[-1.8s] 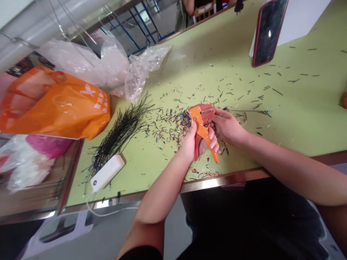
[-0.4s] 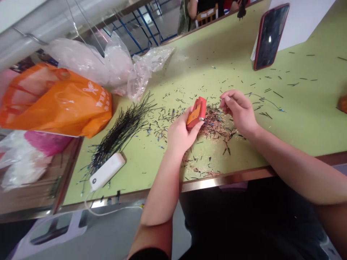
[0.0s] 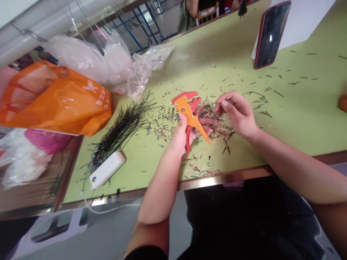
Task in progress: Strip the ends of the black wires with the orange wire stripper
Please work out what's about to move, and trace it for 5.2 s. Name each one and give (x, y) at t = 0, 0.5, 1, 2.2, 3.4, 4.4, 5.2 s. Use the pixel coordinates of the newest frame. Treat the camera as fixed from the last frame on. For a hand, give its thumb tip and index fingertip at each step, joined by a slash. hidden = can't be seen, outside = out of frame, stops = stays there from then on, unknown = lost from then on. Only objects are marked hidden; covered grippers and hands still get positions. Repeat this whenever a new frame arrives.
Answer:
orange and red wire stripper: (190, 117) (197, 118) (198, 119) (198, 119) (199, 120) (198, 119) (202, 118)
black wire with blue tip: (244, 95) (254, 101) (255, 105) (255, 104) (235, 101) (235, 97) (233, 98)
left hand: (181, 109)/(203, 107) (198, 115)/(209, 115) (198, 115)/(208, 114) (198, 115)/(208, 114) (194, 118)/(208, 117) (194, 117)/(206, 113) (202, 123)/(210, 115)
right hand: (223, 101)/(219, 104) (219, 107)/(213, 110) (217, 111)/(209, 113) (217, 111)/(210, 112) (204, 120)/(204, 121) (205, 116)/(209, 119) (206, 120)/(209, 122)

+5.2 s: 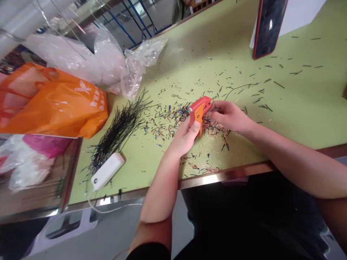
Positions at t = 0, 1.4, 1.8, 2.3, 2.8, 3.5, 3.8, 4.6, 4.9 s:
orange and red wire stripper: (198, 115) (190, 117) (195, 119) (195, 119) (196, 120) (197, 120) (196, 120) (195, 119) (179, 116)
black wire with blue tip: (230, 92) (236, 89) (232, 92) (237, 93) (246, 91) (253, 90) (244, 91) (248, 89) (254, 81)
left hand: (198, 121)/(208, 111) (182, 108)/(203, 107) (186, 110)/(212, 114) (189, 109)/(210, 114) (189, 111)/(210, 115) (188, 113)/(209, 124) (187, 110)/(205, 126) (183, 108)/(200, 128) (163, 104)/(189, 120)
right hand: (204, 116)/(207, 119) (216, 96)/(215, 100) (214, 96)/(216, 96) (216, 93)/(215, 89) (216, 95)/(215, 89) (211, 98)/(217, 96) (211, 99)/(214, 99) (221, 90)/(222, 99) (227, 80)/(228, 91)

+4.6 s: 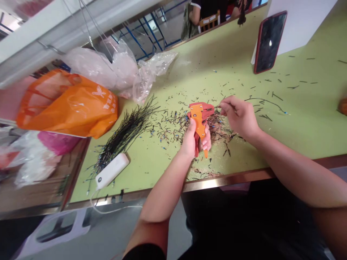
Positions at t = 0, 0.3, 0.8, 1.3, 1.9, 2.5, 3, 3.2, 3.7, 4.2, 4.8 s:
orange and red wire stripper: (199, 124) (185, 121) (199, 127) (200, 127) (201, 126) (200, 124) (197, 123) (198, 123) (203, 124) stops
black wire with blue tip: (248, 100) (253, 94) (232, 107) (234, 107) (235, 107) (235, 106) (243, 101) (243, 101) (243, 102) (244, 105) (246, 106)
left hand: (189, 114)/(203, 133) (171, 110)/(194, 125) (186, 115)/(212, 134) (192, 121)/(209, 137) (198, 122)/(207, 138) (200, 120)/(207, 138) (192, 116)/(205, 134) (193, 117)/(205, 133) (197, 120)/(208, 134) (199, 119)/(206, 136) (203, 122)/(206, 138)
right hand: (224, 99)/(224, 107) (230, 92)/(230, 101) (209, 122)/(209, 124) (209, 121)/(208, 122) (208, 120)/(208, 121) (208, 120)/(207, 121) (216, 106)/(219, 111) (217, 104)/(220, 109) (215, 109)/(218, 113) (214, 109)/(218, 116) (215, 108)/(219, 118)

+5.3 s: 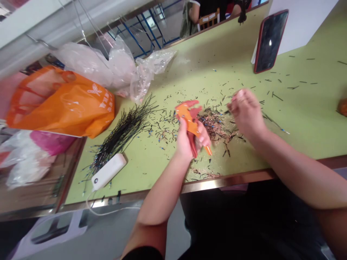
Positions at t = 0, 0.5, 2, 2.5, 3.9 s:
orange and red wire stripper: (190, 123) (195, 124) (202, 130) (203, 127) (205, 127)
black wire with blue tip: (258, 108) (243, 110) (236, 112) (239, 112) (245, 108)
left hand: (174, 111)/(195, 131) (183, 112)/(202, 132) (195, 123)/(206, 144) (198, 123)/(206, 143) (201, 123)/(211, 136)
right hand: (240, 88)/(235, 100) (221, 102)/(220, 111) (207, 124)/(206, 125) (209, 119)/(207, 124) (215, 107)/(220, 120)

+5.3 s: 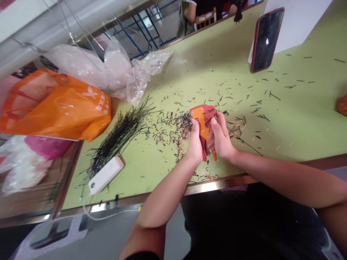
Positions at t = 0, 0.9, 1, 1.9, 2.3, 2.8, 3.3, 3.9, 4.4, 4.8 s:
orange and red wire stripper: (203, 128) (199, 126) (194, 127) (206, 129) (209, 124) (181, 120) (198, 121) (198, 122) (196, 121) (201, 120)
black wire with blue tip: (239, 138) (240, 113) (247, 113) (243, 109) (240, 106) (245, 100) (244, 98) (246, 97) (244, 102) (246, 105)
left hand: (189, 116)/(213, 129) (185, 115)/(205, 137) (174, 115)/(195, 135) (211, 133)/(215, 134) (216, 137)/(219, 136) (196, 126)/(198, 122) (204, 130)/(210, 131) (207, 133)/(209, 137) (208, 130)/(206, 137) (200, 125)/(204, 133)
right hand: (210, 116)/(208, 117) (223, 95)/(220, 110) (238, 83)/(235, 103) unknown

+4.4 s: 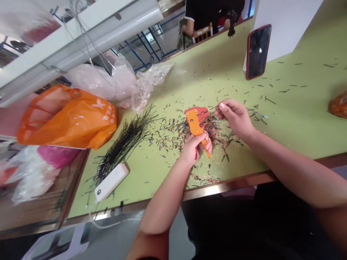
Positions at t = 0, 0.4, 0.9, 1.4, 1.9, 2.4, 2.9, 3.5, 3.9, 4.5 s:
orange and red wire stripper: (196, 126) (200, 126) (193, 126) (193, 126) (202, 134) (199, 134) (198, 132) (199, 131) (192, 130) (193, 124)
black wire with blue tip: (240, 108) (242, 110) (245, 109) (238, 113) (231, 117) (229, 119) (229, 119) (230, 118) (233, 114) (246, 110)
left hand: (208, 135)/(206, 141) (200, 131)/(204, 138) (199, 133)/(205, 133) (201, 131)/(208, 129) (213, 146)/(215, 145) (210, 141)/(212, 147) (211, 140)/(209, 148) (211, 138)/(206, 148) (203, 136)/(202, 146) (199, 130)/(200, 127)
right hand: (220, 104)/(218, 111) (239, 89)/(235, 104) (223, 97)/(222, 109) (218, 105)/(218, 113) (209, 115)/(214, 124) (207, 121)/(211, 130) (207, 120)/(212, 130) (206, 119)/(211, 128) (211, 111)/(214, 119) (221, 98)/(221, 110)

